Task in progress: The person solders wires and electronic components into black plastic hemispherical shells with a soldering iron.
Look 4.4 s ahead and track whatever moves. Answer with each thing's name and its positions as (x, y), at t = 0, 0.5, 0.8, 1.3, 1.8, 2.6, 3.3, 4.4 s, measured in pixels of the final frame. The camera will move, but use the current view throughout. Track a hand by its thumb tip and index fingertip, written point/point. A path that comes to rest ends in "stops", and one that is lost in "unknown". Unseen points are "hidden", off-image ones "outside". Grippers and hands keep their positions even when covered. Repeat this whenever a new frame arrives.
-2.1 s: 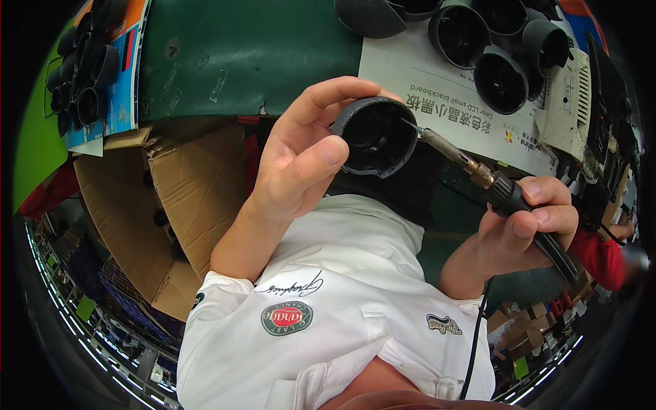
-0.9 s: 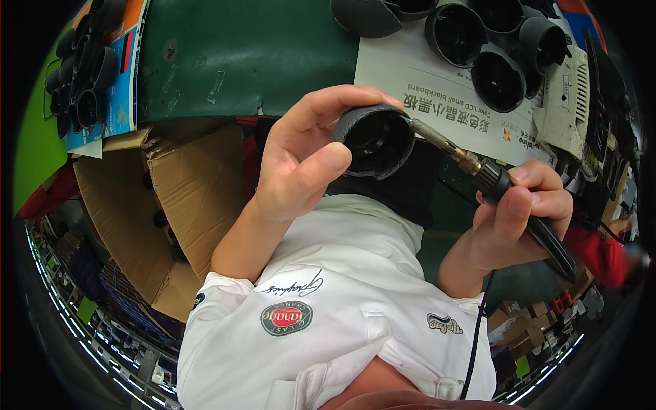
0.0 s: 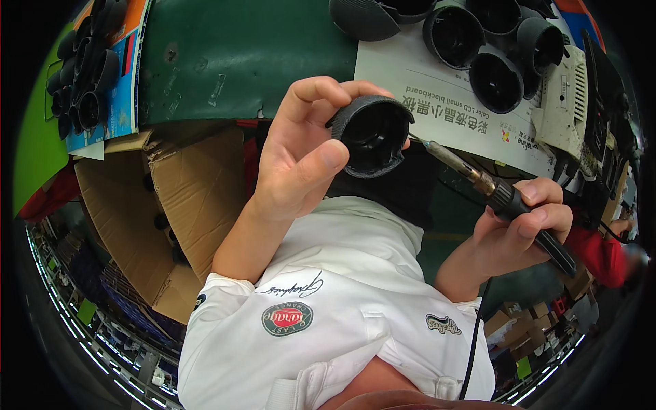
soldering iron with black handle: (499, 195) (493, 181) (489, 177) (488, 180) (489, 187) (493, 175) (493, 170) (484, 162)
black hemispherical plastic shell: (363, 16) (363, 16) (363, 16) (363, 16) (363, 16) (363, 16) (284, 38) (266, 69)
left hand: (337, 149)/(349, 77) (347, 157)/(361, 80) (347, 157)/(358, 90) (347, 157)/(357, 94) (330, 148)/(344, 81) unknown
right hand: (522, 223)/(536, 213) (504, 208)/(531, 207) (501, 198)/(526, 201) (500, 195)/(523, 202) (516, 207)/(522, 201) (504, 195)/(517, 187) (508, 187)/(517, 176) (514, 173)/(512, 156)

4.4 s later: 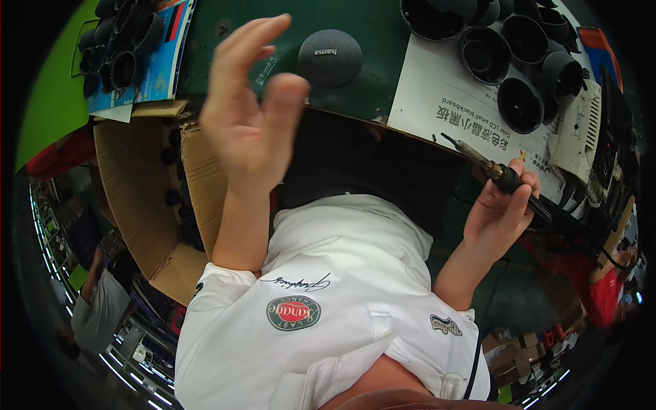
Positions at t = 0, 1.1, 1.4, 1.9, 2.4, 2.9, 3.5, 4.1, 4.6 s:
soldering iron with black handle: (501, 175) (501, 171) (506, 175) (512, 181) (512, 195) (516, 201) (509, 193) (503, 189) (500, 184)
black hemispherical plastic shell: (330, 57) (336, 59) (319, 66) (362, 85) (392, 119) (411, 134) stops
left hand: (312, 76)/(280, 23) (344, 71)/(327, 25) (271, 62)/(301, 24) (308, 65)/(353, 43) (350, 99)/(386, 73) (381, 126)/(403, 86) stops
right hand: (527, 188)/(526, 173) (522, 182)/(523, 170) (528, 188)/(529, 175) (534, 199)/(535, 184) (532, 230)/(544, 208) (531, 235)/(543, 219) (513, 223)/(539, 217) (494, 215)/(530, 215) (485, 202)/(525, 206)

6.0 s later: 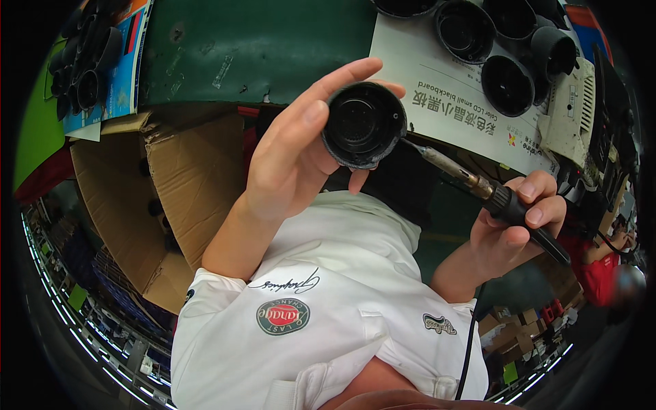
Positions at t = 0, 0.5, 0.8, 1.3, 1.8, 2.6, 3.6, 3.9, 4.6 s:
soldering iron with black handle: (498, 198) (488, 183) (483, 179) (473, 174) (472, 180) (499, 198) (481, 178) (472, 172) (470, 180)
black hemispherical plastic shell: (364, 125) (359, 138) (359, 138) (359, 139) (359, 140) (349, 130) (357, 143) stops
left hand: (305, 80)/(368, 67) (302, 97)/(371, 90) (300, 95)/(371, 93) (308, 91)/(371, 89) (307, 92)/(369, 89) (304, 89)/(367, 77) (309, 86)/(373, 99) (315, 90)/(374, 101) (318, 93)/(372, 103)
right hand: (515, 242)/(530, 211) (485, 219)/(528, 205) (470, 217)/(521, 208) (459, 201)/(514, 197) (465, 199)/(511, 201) (525, 225)/(536, 209) (468, 209)/(525, 206) (458, 198)/(516, 201) (462, 201)/(516, 206)

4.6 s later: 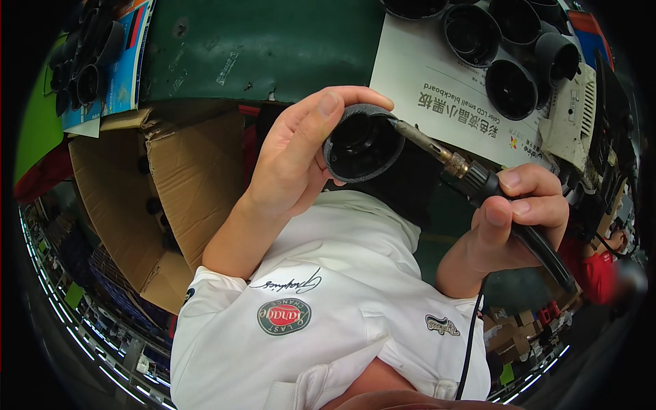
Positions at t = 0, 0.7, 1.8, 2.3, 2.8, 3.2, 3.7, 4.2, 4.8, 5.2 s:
soldering iron with black handle: (476, 181) (472, 185) (537, 176) (524, 177) (527, 176) (519, 168) (499, 150) (527, 162) (570, 215) (578, 217)
black hemispherical plastic shell: (363, 143) (361, 142) outside (374, 26) (379, 57) (391, 78) (381, 90) outside hidden hidden
left hand: (327, 91)/(379, 103) (318, 88)/(379, 103) outside outside (365, 23)/(392, 21) (342, 31)/(401, 31) (349, 49)/(395, 45) outside unknown
right hand: (469, 202)/(519, 208) (468, 206)/(512, 212) (554, 215)/(553, 197) (543, 206)/(542, 192) (547, 206)/(544, 190) (524, 207)/(547, 192) (484, 182)/(534, 178) (543, 193)/(550, 177) (581, 242)/(580, 226) (585, 229)/(584, 231)

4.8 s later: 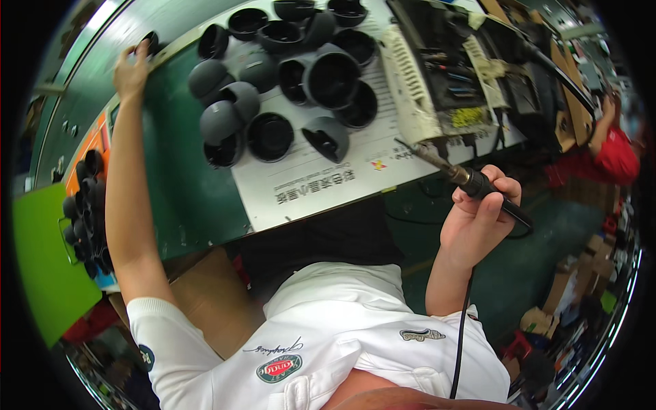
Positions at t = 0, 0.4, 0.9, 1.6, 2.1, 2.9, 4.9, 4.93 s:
soldering iron with black handle: (470, 182) (508, 166) (499, 190) (339, 220) (350, 205) (312, 237) (346, 233) (346, 233)
black hemispherical plastic shell: (218, 121) (218, 121) (234, 113) (213, 213) (200, 233) (259, 232) (246, 229) (247, 228)
left hand: (147, 37)/(136, 43) (139, 110)/(153, 107) (245, 118)/(213, 89) (223, 218)/(194, 196) (185, 243)/(170, 213) (217, 233)/(239, 202) (211, 254)/(235, 200) (214, 252)/(235, 198)
right hand: (498, 198)/(501, 178) (521, 170)/(526, 172) (520, 208)/(521, 201) (355, 220)/(360, 199) (366, 205)/(369, 187) (310, 264)/(351, 239) (354, 255)/(389, 222) (354, 253)/(388, 221)

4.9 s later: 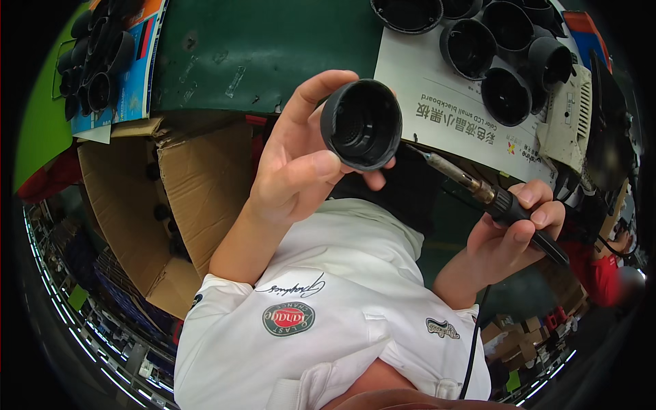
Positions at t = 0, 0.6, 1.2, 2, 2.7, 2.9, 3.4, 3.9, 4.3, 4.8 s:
soldering iron with black handle: (500, 203) (581, 228) (573, 246) (487, 187) (483, 177) (485, 177) (507, 195) (498, 187) (492, 175) (485, 174)
black hemispherical plastic shell: (361, 124) (345, 131) (347, 134) (371, 139) (371, 142) (372, 142) (368, 138) (371, 128) stops
left hand: (314, 137)/(361, 76) (287, 130)/(330, 68) (307, 128)/(348, 69) (330, 128)/(369, 90) (334, 124)/(371, 92) (336, 123)/(373, 91) (335, 146)/(367, 76) (339, 141)/(362, 78) stops
right hand: (525, 236)/(537, 215) (576, 242)/(581, 255) (568, 262)/(573, 269) (498, 216)/(532, 216) (486, 194)/(527, 206) (489, 191)/(528, 203) (533, 229)/(545, 210) (526, 215)/(538, 209) (514, 200)/(535, 198) (495, 190)/(528, 200)

